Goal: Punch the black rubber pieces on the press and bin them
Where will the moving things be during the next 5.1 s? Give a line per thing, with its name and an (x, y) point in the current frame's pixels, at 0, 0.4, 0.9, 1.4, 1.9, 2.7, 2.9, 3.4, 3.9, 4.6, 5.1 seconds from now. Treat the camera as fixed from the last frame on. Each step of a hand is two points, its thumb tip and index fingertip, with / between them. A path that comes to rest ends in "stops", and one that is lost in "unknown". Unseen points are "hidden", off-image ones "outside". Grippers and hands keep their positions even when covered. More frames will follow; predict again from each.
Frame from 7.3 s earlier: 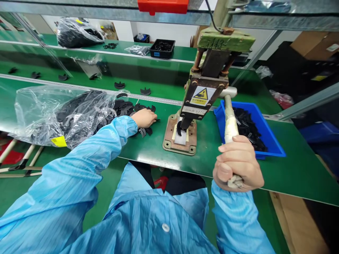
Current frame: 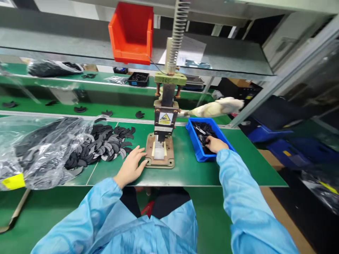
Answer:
tape-wrapped press lever: (213, 109) (213, 109) (213, 109) (213, 109) (213, 109) (197, 135) (189, 141) stops
small black plastic clip: hidden (213, 141) (170, 175) (159, 183) (153, 158) (158, 145) stops
curved black rubber piece: hidden hidden hidden hidden hidden hidden hidden (131, 130) (139, 132) (142, 142) (148, 141)
left hand: (146, 161)/(148, 155) (143, 167)/(143, 163) (154, 183)/(154, 174) (157, 185)/(158, 184) (153, 158)/(151, 156) (154, 147)/(158, 145) (154, 148)/(157, 144) (133, 132)/(132, 127) (141, 136)/(139, 134) (148, 146)/(137, 144) (151, 140)/(147, 141)
right hand: (204, 144)/(207, 142) (210, 139)/(212, 139) (176, 176)/(175, 173) (163, 186)/(160, 182) (173, 169)/(171, 161) (186, 143)/(195, 148) (179, 159)/(186, 163) (181, 161)/(184, 165) stops

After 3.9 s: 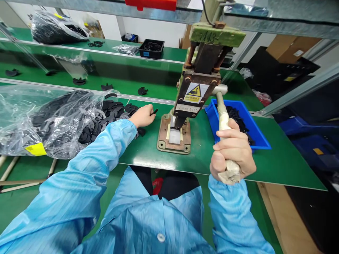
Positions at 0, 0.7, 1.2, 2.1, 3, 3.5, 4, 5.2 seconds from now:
tape-wrapped press lever: (225, 126) (226, 128) (226, 127) (226, 125) (225, 125) (225, 125) (224, 126) (282, 96)
curved black rubber piece: (154, 112) (160, 124) (168, 122) (174, 127) (175, 128) (175, 128) (175, 128) (170, 128)
curved black rubber piece: hidden hidden hidden hidden (141, 117) (151, 115) (163, 121) (167, 127)
left hand: (154, 117)/(152, 114) (163, 129)/(151, 125) (167, 122)/(162, 123) (177, 128)/(173, 126) (139, 119)/(143, 114) (149, 116)/(151, 114) (166, 122)/(161, 124) (173, 125)/(166, 127)
right hand: (215, 152)/(216, 156) (217, 154)/(217, 156) (217, 152)/(217, 156) (218, 151)/(218, 157) (214, 150)/(217, 154) (214, 151)/(218, 156) (213, 150)/(218, 156) (274, 101)/(300, 72)

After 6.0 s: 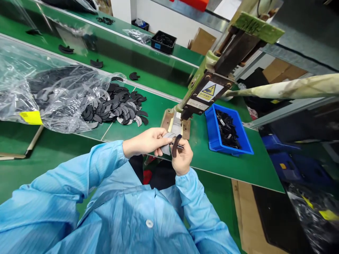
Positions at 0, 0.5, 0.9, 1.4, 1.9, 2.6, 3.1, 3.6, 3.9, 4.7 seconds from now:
curved black rubber piece: (176, 145) (182, 146) (178, 145) (172, 126) (176, 95) (195, 118) (182, 113) (162, 80) stops
curved black rubber piece: (167, 142) (179, 143) (181, 149) (172, 127) (175, 95) (194, 118) (182, 113) (162, 80) stops
left hand: (178, 140)/(166, 142) (172, 137)/(164, 137) (171, 145)/(165, 137) (165, 127)/(160, 128) (169, 100)/(164, 100) (181, 120)/(173, 119) (172, 113)/(167, 113) unknown
right hand: (171, 145)/(172, 144) (172, 148)/(171, 144) (169, 152)/(167, 152) (183, 146)/(185, 140) (196, 147)/(196, 144) (195, 148)/(195, 145) (194, 148)/(195, 145) (195, 148)/(195, 145) (195, 147)/(194, 145) (220, 123)/(224, 121)

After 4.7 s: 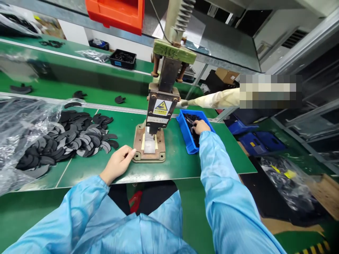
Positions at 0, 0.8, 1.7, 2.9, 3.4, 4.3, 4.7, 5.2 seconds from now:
tape-wrapped press lever: (233, 97) (233, 97) (233, 97) (214, 115) (189, 133) stops
small black plastic clip: hidden (198, 132) (144, 174) (149, 137) (149, 137) (149, 137) (149, 137) hidden
curved black rubber piece: hidden hidden hidden hidden hidden (118, 142) (135, 139) (144, 137)
left hand: (135, 151)/(131, 159) (135, 154)/(131, 160) (145, 179)/(146, 173) (146, 138)/(148, 138) (133, 136)/(136, 131) (118, 140)/(119, 138) (136, 136)/(130, 136) (149, 133)/(142, 133)
right hand: (190, 125)/(193, 122) (197, 130)/(199, 131) (151, 173)/(148, 169) (216, 114)/(216, 127) (180, 160)/(183, 164) (182, 162)/(183, 164) stops

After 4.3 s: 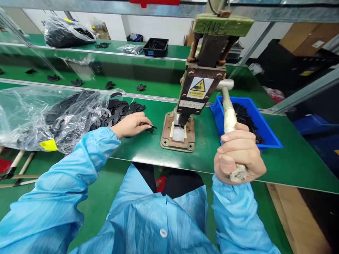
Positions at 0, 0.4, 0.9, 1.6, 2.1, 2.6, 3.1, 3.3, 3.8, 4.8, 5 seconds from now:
curved black rubber piece: (151, 128) (166, 126) (174, 126) (176, 126) stops
curved black rubber piece: hidden hidden hidden hidden (143, 122) (148, 128) (155, 132) (154, 134) (163, 123) (172, 124) (173, 124)
left hand: (151, 126)/(151, 126) (167, 124)/(161, 124) (179, 123)/(172, 123) (181, 127)/(175, 122) (152, 134)/(154, 132) (144, 130)/(148, 125) (153, 137)/(160, 128) (153, 139)/(157, 132) (168, 121)/(160, 123) (178, 123)/(170, 123) (181, 125)/(174, 124)

